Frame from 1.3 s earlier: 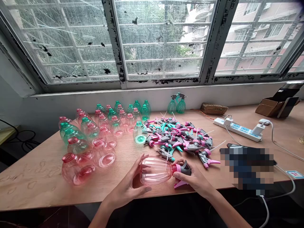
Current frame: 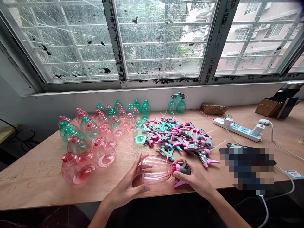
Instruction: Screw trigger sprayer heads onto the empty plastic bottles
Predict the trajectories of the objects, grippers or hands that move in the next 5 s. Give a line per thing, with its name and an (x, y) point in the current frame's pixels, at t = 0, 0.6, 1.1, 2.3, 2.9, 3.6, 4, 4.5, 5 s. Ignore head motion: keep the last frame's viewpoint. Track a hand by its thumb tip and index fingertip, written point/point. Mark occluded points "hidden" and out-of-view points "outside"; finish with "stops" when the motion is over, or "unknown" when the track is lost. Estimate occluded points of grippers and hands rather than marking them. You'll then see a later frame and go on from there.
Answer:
pink translucent plastic bottle: (156, 170) (156, 170) (156, 171) (156, 170) (157, 171) (160, 177) (159, 180) (154, 184) (155, 161)
pink and grey trigger sprayer head: (183, 172) (184, 171) (184, 171) (184, 172) (184, 172) (193, 182) (191, 182) (189, 191) (187, 158)
left hand: (149, 186)/(142, 152) (148, 185)/(143, 153) (149, 186)/(145, 154) (147, 185)/(142, 153) (148, 185)/(146, 156) (148, 196)/(144, 164) (149, 195)/(145, 159) (147, 203)/(142, 159) (142, 193)/(131, 152)
right hand: (173, 173)/(174, 167) (173, 172)/(174, 166) (174, 172)/(175, 166) (174, 173)/(174, 167) (175, 171)/(175, 170) (182, 183)/(181, 182) (180, 179)/(180, 183) (175, 197)/(175, 186) (177, 162)/(176, 155)

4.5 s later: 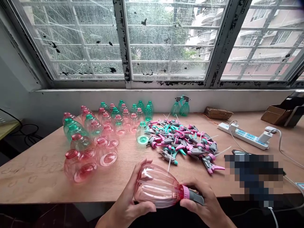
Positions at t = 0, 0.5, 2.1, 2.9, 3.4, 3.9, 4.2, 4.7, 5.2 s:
pink translucent plastic bottle: (157, 187) (159, 163) (167, 109) stops
pink and grey trigger sprayer head: (194, 196) (193, 162) (169, 99) stops
green translucent plastic bottle: (143, 134) (143, 134) (143, 134) (144, 151) (145, 162) (155, 169) (156, 167) (156, 167) (161, 166)
teal and grey trigger sprayer head: hidden hidden hidden hidden (207, 137) (183, 171) (187, 172) (185, 176) (188, 176)
left hand: (151, 206)/(146, 160) (147, 196)/(135, 152) (152, 175)/(147, 152) (150, 156)/(141, 138) (150, 167)/(142, 149) (159, 184)/(151, 154) (149, 172)/(150, 153) (151, 171)/(147, 150) (154, 180)/(147, 153)
right hand: (179, 202)/(179, 191) (184, 165)/(182, 158) unknown

